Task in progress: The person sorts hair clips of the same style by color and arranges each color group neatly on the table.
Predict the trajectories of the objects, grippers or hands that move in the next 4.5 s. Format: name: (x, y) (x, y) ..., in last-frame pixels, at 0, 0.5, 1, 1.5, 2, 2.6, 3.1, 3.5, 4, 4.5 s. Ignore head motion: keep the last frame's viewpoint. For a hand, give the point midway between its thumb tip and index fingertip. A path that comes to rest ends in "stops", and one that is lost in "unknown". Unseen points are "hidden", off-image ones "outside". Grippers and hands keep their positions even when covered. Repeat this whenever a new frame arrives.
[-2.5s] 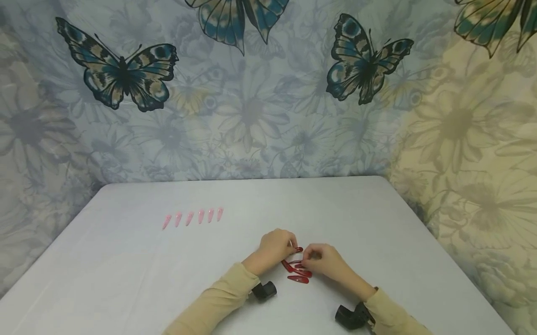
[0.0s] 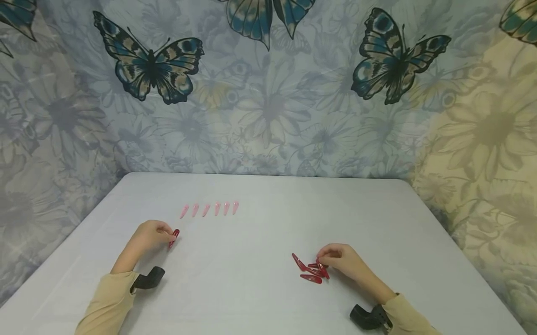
red snap hair clip: (323, 270) (324, 267) (324, 264) (324, 258) (324, 260) (325, 259) (323, 249) (302, 234) (264, 223) (244, 232)
right hand: (325, 260) (325, 258) (326, 255) (327, 255) (327, 255) (331, 253) (327, 246) (306, 233) (269, 223) (245, 225)

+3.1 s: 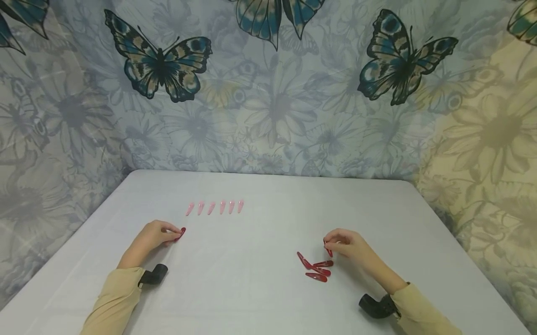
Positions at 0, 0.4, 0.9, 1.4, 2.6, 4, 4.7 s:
red snap hair clip: (328, 248) (307, 233) (270, 222) (250, 230) (212, 229) (192, 230) (192, 228)
right hand: (332, 245) (311, 232) (275, 222) (251, 224) (214, 230) (198, 229) (197, 227)

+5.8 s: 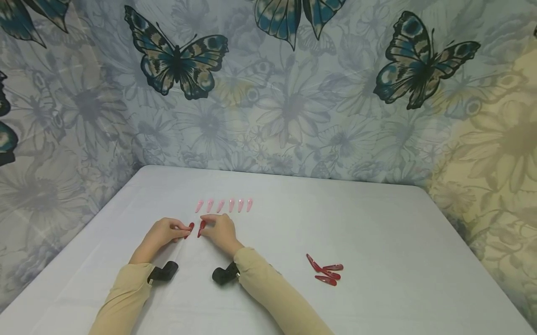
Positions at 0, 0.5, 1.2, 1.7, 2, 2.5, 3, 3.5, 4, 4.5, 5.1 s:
red snap hair clip: (314, 263) (314, 263) (314, 263) (314, 263) (314, 263) (315, 264) (311, 262) (315, 252) (308, 241) (297, 237) (292, 236)
right hand: (207, 226) (209, 224) (238, 208) (282, 219) (303, 231) (321, 260) (323, 269) (324, 260) (319, 245) (310, 235) (297, 229)

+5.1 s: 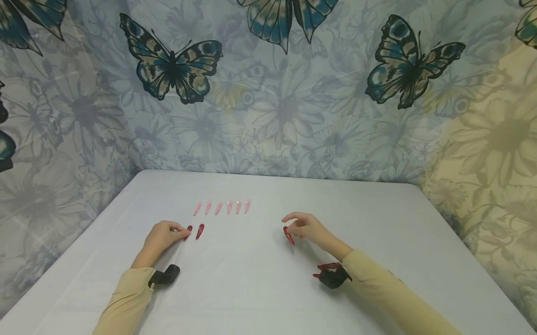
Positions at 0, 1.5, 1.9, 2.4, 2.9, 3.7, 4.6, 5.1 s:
red snap hair clip: (289, 235) (251, 228) (237, 230) (221, 230) (215, 227) (212, 229) stops
right hand: (293, 228) (260, 227) (245, 228) (230, 229) (223, 226) (221, 230) (222, 232) (231, 236)

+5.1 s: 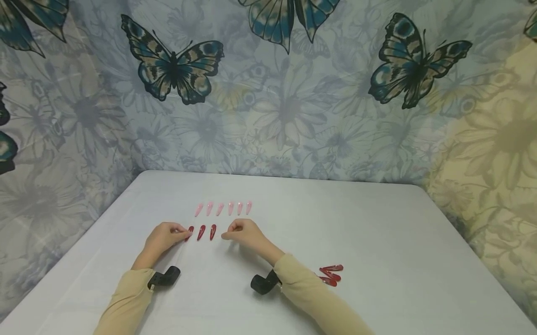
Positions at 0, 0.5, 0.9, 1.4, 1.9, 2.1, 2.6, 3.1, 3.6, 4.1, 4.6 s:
right hand: (233, 237) (267, 238) (297, 245) (329, 253) (345, 259) (347, 258) (347, 260) (346, 266) (347, 269) (345, 266) (347, 260)

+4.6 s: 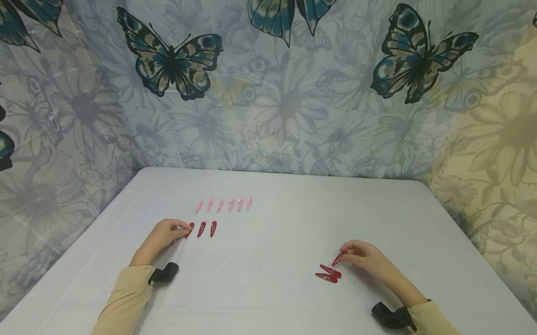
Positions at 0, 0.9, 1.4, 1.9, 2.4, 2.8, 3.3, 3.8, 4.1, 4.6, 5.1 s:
red snap hair clip: (339, 258) (332, 250) (320, 254) (303, 233) (282, 228) (269, 225) (250, 226) (238, 227) (229, 229) (226, 227) (226, 227)
right hand: (348, 257) (338, 244) (325, 252) (308, 234) (288, 227) (275, 225) (256, 224) (244, 225) (235, 225) stops

